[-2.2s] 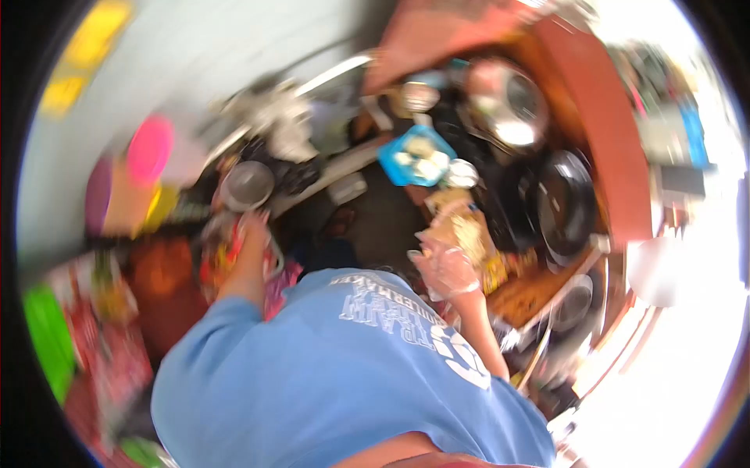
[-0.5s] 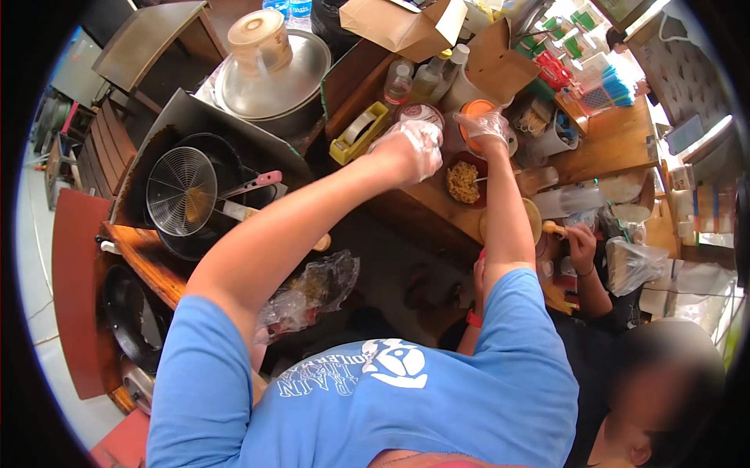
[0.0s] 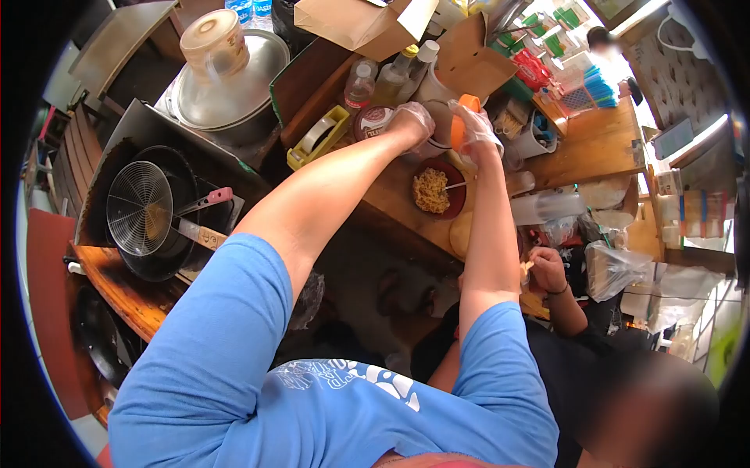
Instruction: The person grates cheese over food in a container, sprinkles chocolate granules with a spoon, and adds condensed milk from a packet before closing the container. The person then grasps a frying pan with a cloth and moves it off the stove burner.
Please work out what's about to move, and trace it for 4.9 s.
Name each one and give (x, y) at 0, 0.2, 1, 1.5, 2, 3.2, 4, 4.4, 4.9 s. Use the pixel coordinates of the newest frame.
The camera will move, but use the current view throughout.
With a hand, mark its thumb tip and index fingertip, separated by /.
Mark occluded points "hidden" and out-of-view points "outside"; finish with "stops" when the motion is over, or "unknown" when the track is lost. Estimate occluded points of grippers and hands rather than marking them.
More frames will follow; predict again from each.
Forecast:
orange plastic lid: (464, 119) (491, 142) (382, 127) (373, 142) stops
clear tub of chocolate sprinkles: (435, 126) (441, 125) (205, 360) outside outside (222, 400) (246, 393) (239, 392) (229, 410)
pink plastic spoon: hidden hidden (202, 365) outside outside (200, 422) (180, 397) (179, 400) (188, 409)
left hand: (418, 132)/(418, 128) (410, 132)/(415, 129) (148, 366)/(144, 318) unknown
right hand: (450, 106)/(465, 111) (500, 121)/(496, 119) (401, 130)/(401, 133) (184, 447)/(166, 453) (222, 456)/(217, 458) (234, 392)/(226, 392) (261, 388)/(252, 387) (255, 387)/(246, 386) (230, 401)/(226, 398)

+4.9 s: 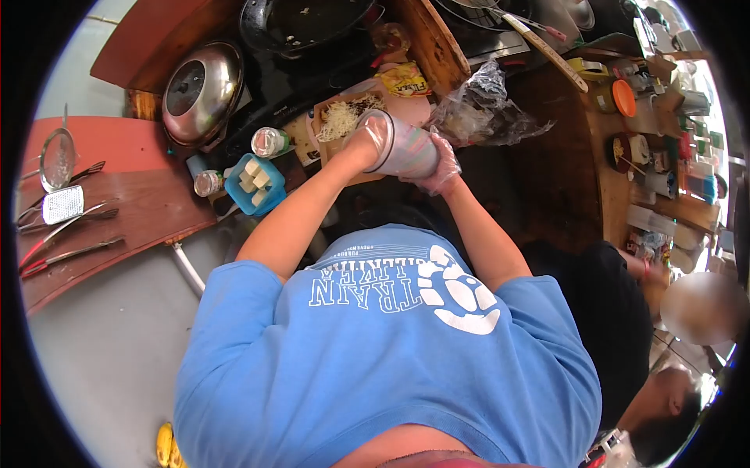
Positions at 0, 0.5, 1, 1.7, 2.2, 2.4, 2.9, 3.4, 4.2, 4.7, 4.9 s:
clear tub of chocolate sprinkles: (402, 147) (396, 137) (406, 136) (413, 145) (408, 150) (397, 155) (398, 136) (420, 143) (432, 169) (435, 185) (432, 181)
pink plastic spoon: (354, 110) (371, 121) (329, 117) (318, 114) (344, 113) (347, 114) (354, 116) (333, 116) (344, 104) (312, 115) (317, 121)
left hand: (397, 144)/(392, 138) (359, 116)/(355, 123) (316, 114)/(312, 118) (306, 117)/(303, 119) (327, 120)/(324, 120) (382, 138)/(379, 136) (338, 114)/(336, 121) (318, 115)/(312, 118) (333, 100)/(328, 105) (301, 111)/(300, 116) (305, 120)/(305, 122)
right hand: (436, 133)/(413, 135) (439, 131)/(414, 133) (450, 134)/(425, 135) (456, 143)/(429, 144) (450, 143)/(425, 144) (437, 137)/(413, 138) (444, 132)/(417, 134) (464, 143)/(440, 142) (476, 175)/(450, 169) (475, 196)/(449, 187) (473, 189)/(446, 181)

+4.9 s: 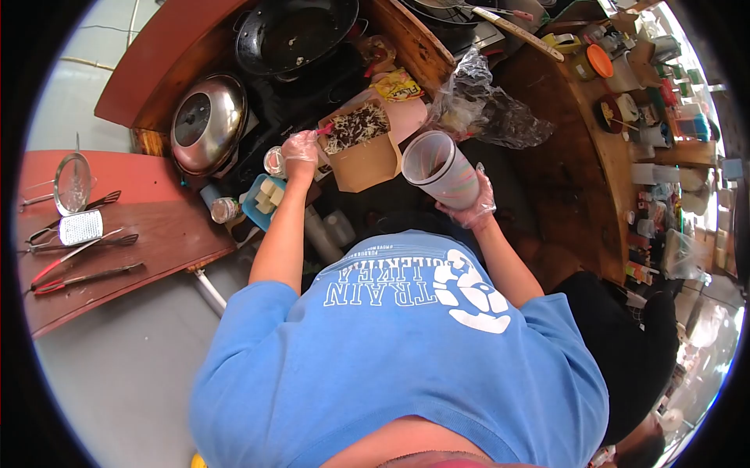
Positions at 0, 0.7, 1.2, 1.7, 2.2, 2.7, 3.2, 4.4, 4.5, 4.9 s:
orange plastic lid: (600, 61) (600, 61) (607, 66) (594, 98) hidden hidden hidden hidden hidden hidden
clear tub of chocolate sprinkles: (441, 170) (544, 115) (621, 47) (599, 73) (597, 95) (606, 96) stops
pink plastic spoon: (325, 131) (550, 130) (626, 62) (611, 83) (598, 101) (609, 103) (619, 101) hidden hidden hidden
green and white condensed milk can: (275, 161) hidden hidden hidden hidden hidden hidden (276, 159) (274, 155) (346, 131)
left hand: (313, 131)/(313, 134) (565, 90)/(562, 67) (621, 38)/(616, 36) (596, 58)/(587, 59) (594, 84)/(587, 84) (607, 86)/(601, 87) (616, 85)/(605, 88) (287, 160)/(269, 161) (288, 158)/(269, 156) (350, 147)/(318, 109)
right hand: (481, 169)/(454, 168) (583, 109)/(558, 96) (602, 70)/(594, 69) (592, 94)/(587, 87) (587, 107)/(583, 102) (598, 116)/(594, 104) (594, 109)/(593, 106) (516, 139)/(504, 139) (491, 139)/(484, 140) (343, 155)/(337, 116)

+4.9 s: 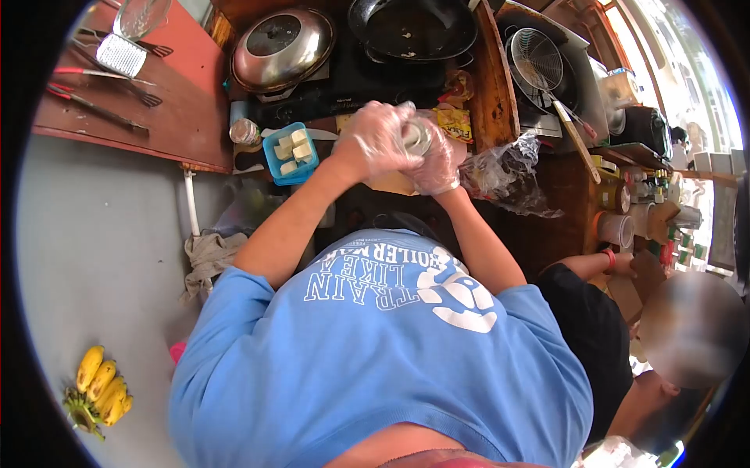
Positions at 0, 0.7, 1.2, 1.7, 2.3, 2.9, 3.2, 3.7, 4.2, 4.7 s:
green and white condensed milk can: (414, 137) (402, 92) (405, 94) (412, 93) (429, 101) (444, 104) (452, 105) (457, 116) (433, 118) (400, 103)
left hand: (415, 153)/(406, 106) (404, 110)/(400, 76) (402, 112)/(405, 87) (407, 114)/(413, 90) (420, 122)/(430, 101) (438, 127)/(446, 104) (446, 126)/(455, 105) (449, 139)/(458, 117) (422, 137)/(433, 116) (393, 124)/(405, 102)
right hand: (396, 154)/(412, 121) (472, 147)/(475, 138) (481, 157)/(482, 155) (472, 167)/(471, 164) (468, 176)/(465, 176) (468, 192)/(466, 191) (470, 207)/(468, 207) (471, 212)/(469, 213) (463, 212)/(462, 214) (453, 217)/(453, 218)

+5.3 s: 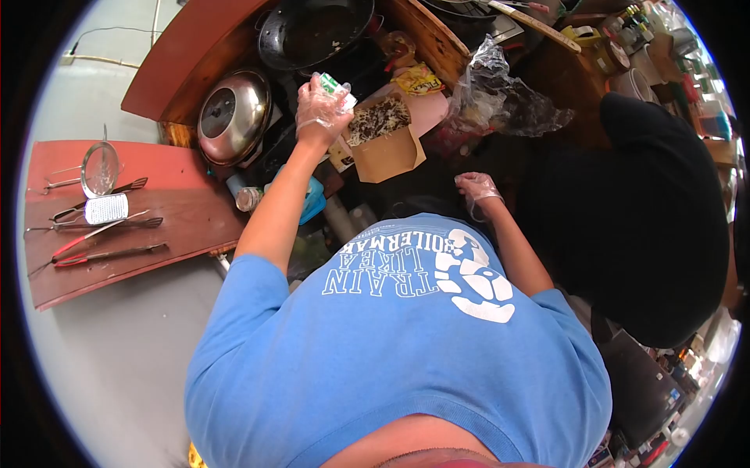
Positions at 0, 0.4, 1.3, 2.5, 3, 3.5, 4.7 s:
green and white condensed milk can: (336, 91) (369, 96) (351, 85) (289, 86) stops
left hand: (347, 111)/(348, 87) (378, 121)/(379, 97) (362, 107)/(364, 81) (291, 95)/(295, 97) (360, 177)/(369, 162) (360, 176)/(361, 165) (342, 123)/(340, 123)
right hand: (456, 180)/(457, 180) (452, 180)/(454, 181) (457, 179)/(459, 181) (440, 129)/(445, 130) (413, 126)/(398, 118) (361, 93)/(367, 92) (400, 110)/(402, 96)

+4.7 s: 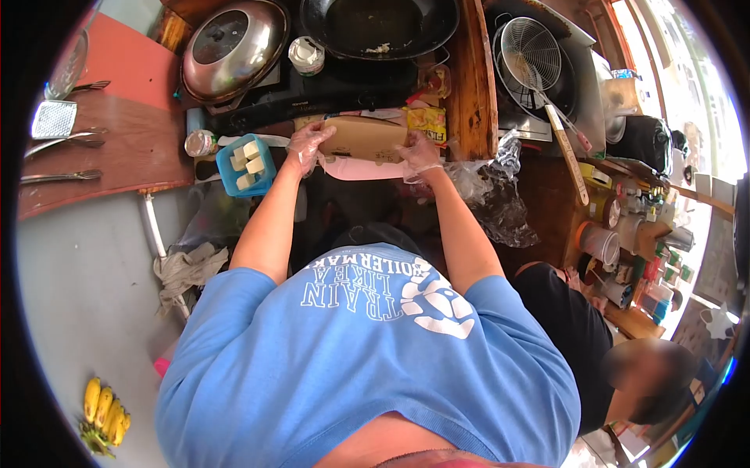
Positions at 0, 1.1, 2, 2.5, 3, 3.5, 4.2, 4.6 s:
brown cardboard food box: (364, 139) (365, 149) (380, 180) (623, 206) (623, 221) (616, 216) hidden hidden
left hand: (333, 129)/(331, 123) (342, 117)/(334, 119) (357, 153)/(364, 136) (451, 149)/(458, 131) (400, 139)/(400, 126) (387, 155)/(383, 144) (354, 182)/(346, 165) (207, 243)/(204, 228)
right hand: (394, 147)/(405, 132) (388, 155)/(384, 144) (423, 184)/(408, 177) (634, 264)/(635, 238) (625, 232)/(628, 221) (620, 220)/(623, 209) (650, 214)/(646, 207) unknown

